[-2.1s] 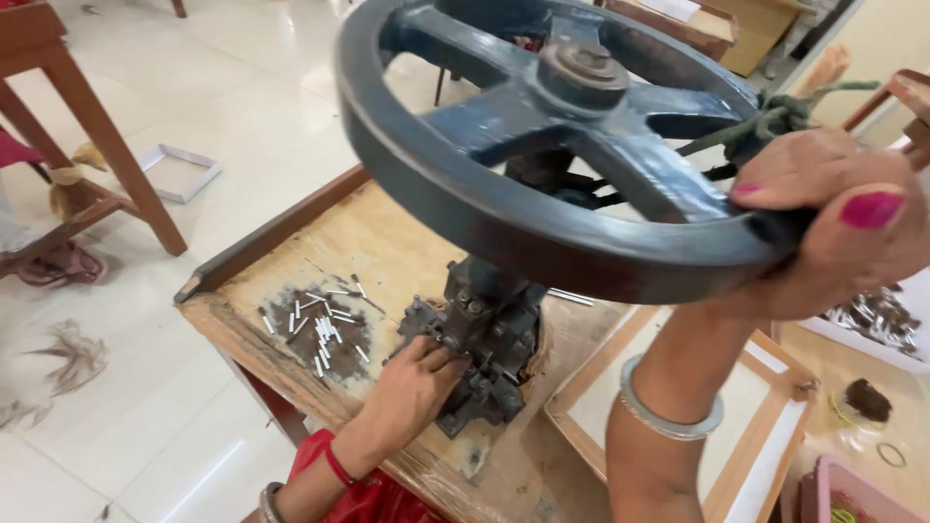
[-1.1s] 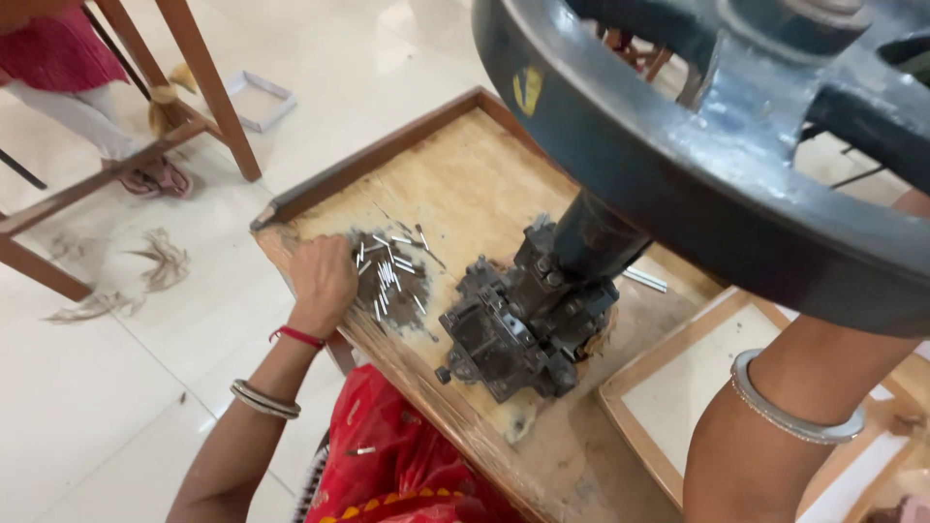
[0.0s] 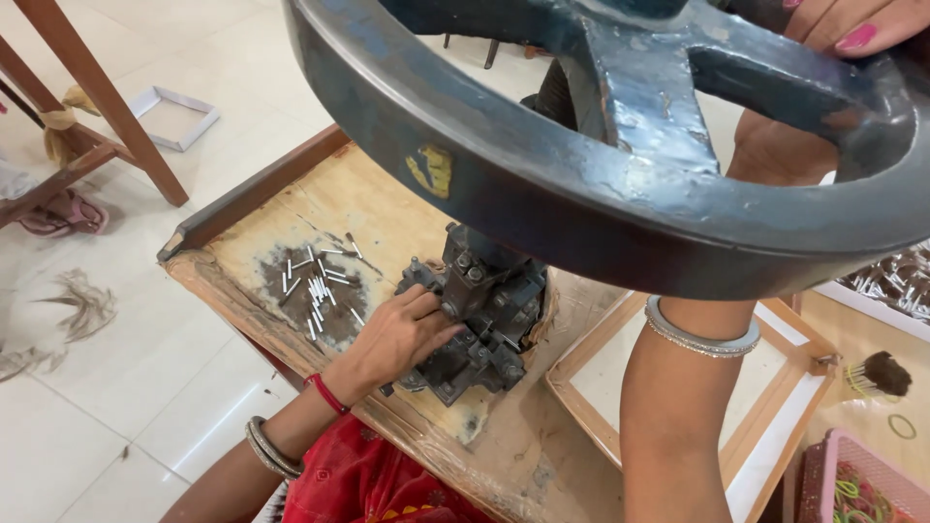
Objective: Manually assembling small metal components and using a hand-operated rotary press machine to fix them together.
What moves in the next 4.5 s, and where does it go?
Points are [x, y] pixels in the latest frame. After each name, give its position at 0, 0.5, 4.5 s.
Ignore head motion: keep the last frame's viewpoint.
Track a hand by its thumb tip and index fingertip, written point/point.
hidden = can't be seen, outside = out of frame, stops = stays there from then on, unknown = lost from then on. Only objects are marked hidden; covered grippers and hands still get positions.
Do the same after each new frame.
blue press flywheel: [643, 56] [611, 45] hidden
left hand: [454, 330]/[444, 320] [441, 328]/[457, 329] [450, 484]/[439, 481]

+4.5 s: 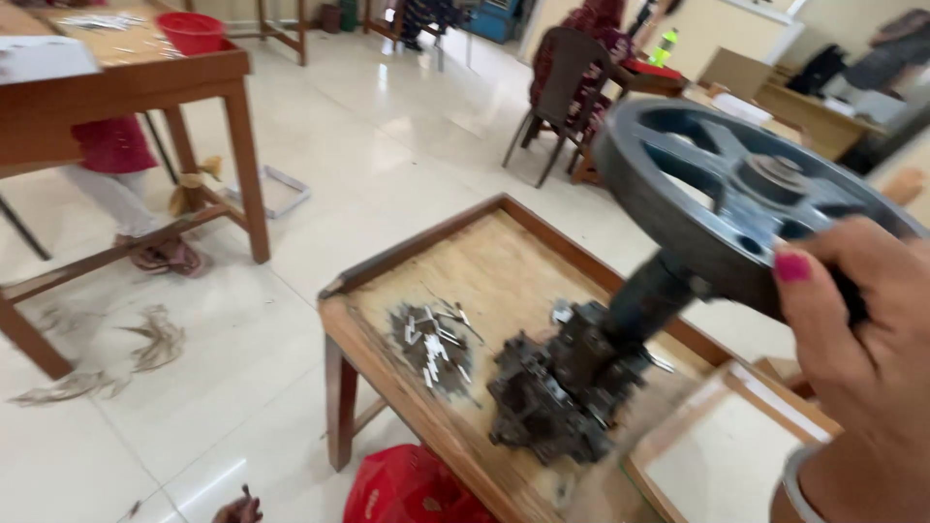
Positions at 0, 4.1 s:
blue press flywheel: [763, 196] [675, 180]
left hand: [259, 480]/[250, 478] [264, 297]/[249, 300]
right hand: [779, 255]/[782, 270] [795, 246]/[733, 241]

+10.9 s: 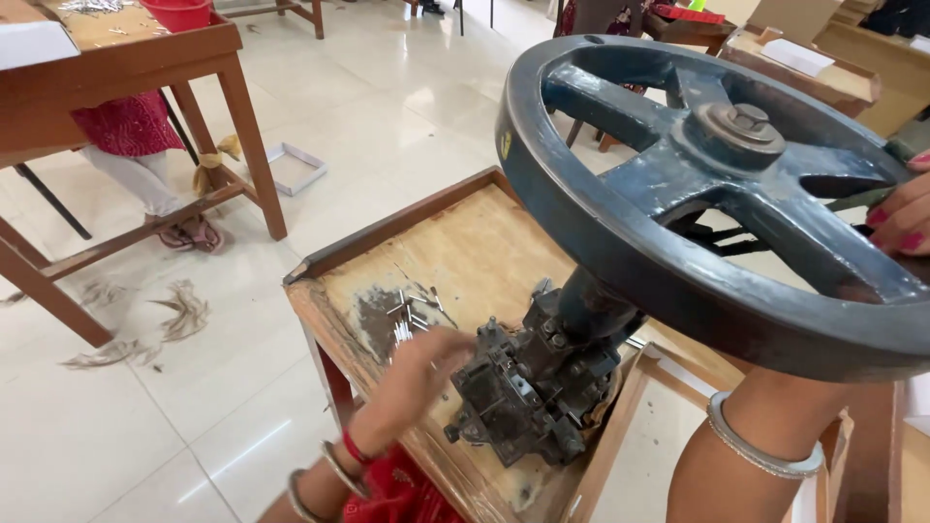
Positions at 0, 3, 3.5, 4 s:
blue press flywheel: hidden [707, 174] [712, 183] [718, 198]
small metal-stemmed brush: hidden [504, 378] [516, 386] [531, 391]
left hand: [463, 357]/[473, 352] [481, 375]/[493, 365] [513, 393]/[509, 388] [524, 410]/[523, 401]

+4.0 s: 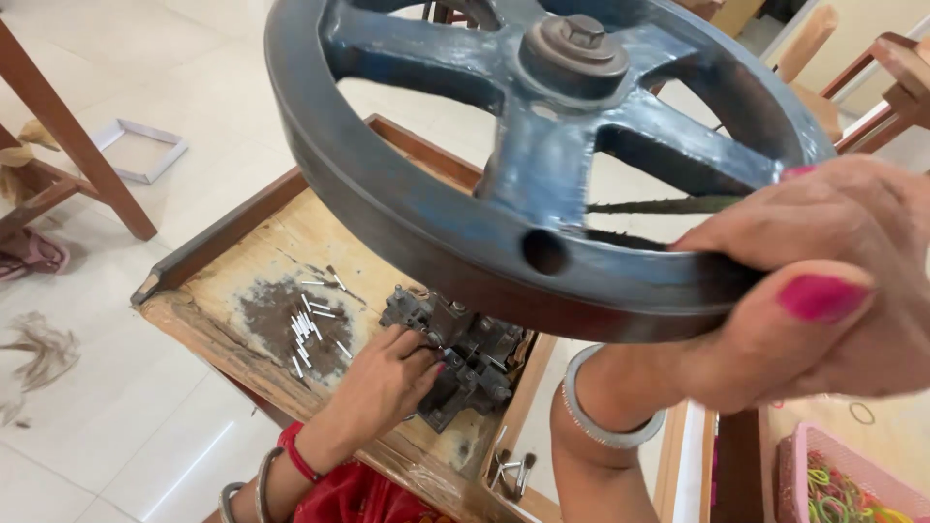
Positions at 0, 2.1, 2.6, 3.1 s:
blue press flywheel: [559, 116] hidden [529, 88] [553, 82]
left hand: [437, 370]/[434, 361] [411, 350]/[424, 350] [425, 368]/[434, 349] [349, 289]/[349, 282]

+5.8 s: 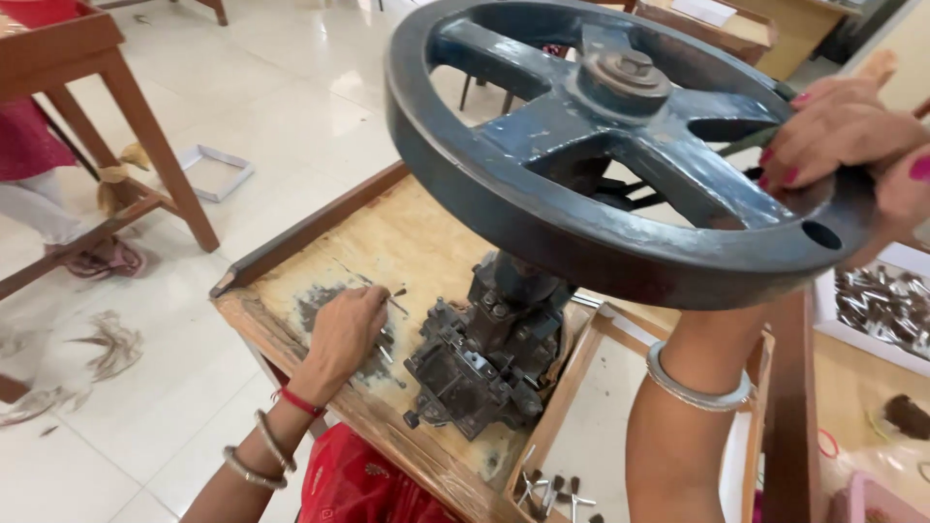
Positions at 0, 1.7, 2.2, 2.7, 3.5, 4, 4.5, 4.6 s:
blue press flywheel: [618, 123] hidden [649, 118] [626, 130] [617, 152] [665, 124] [639, 129] [634, 130]
small metal-stemmed brush: hidden hidden hidden hidden hidden hidden [402, 313] [429, 332]
left hand: [392, 314]/[388, 307] [415, 293]/[420, 290] [406, 317]/[427, 294] [475, 367]/[470, 359] [481, 387]/[478, 382] [485, 406]/[499, 398] [393, 324]/[386, 322] [421, 345]/[424, 335]

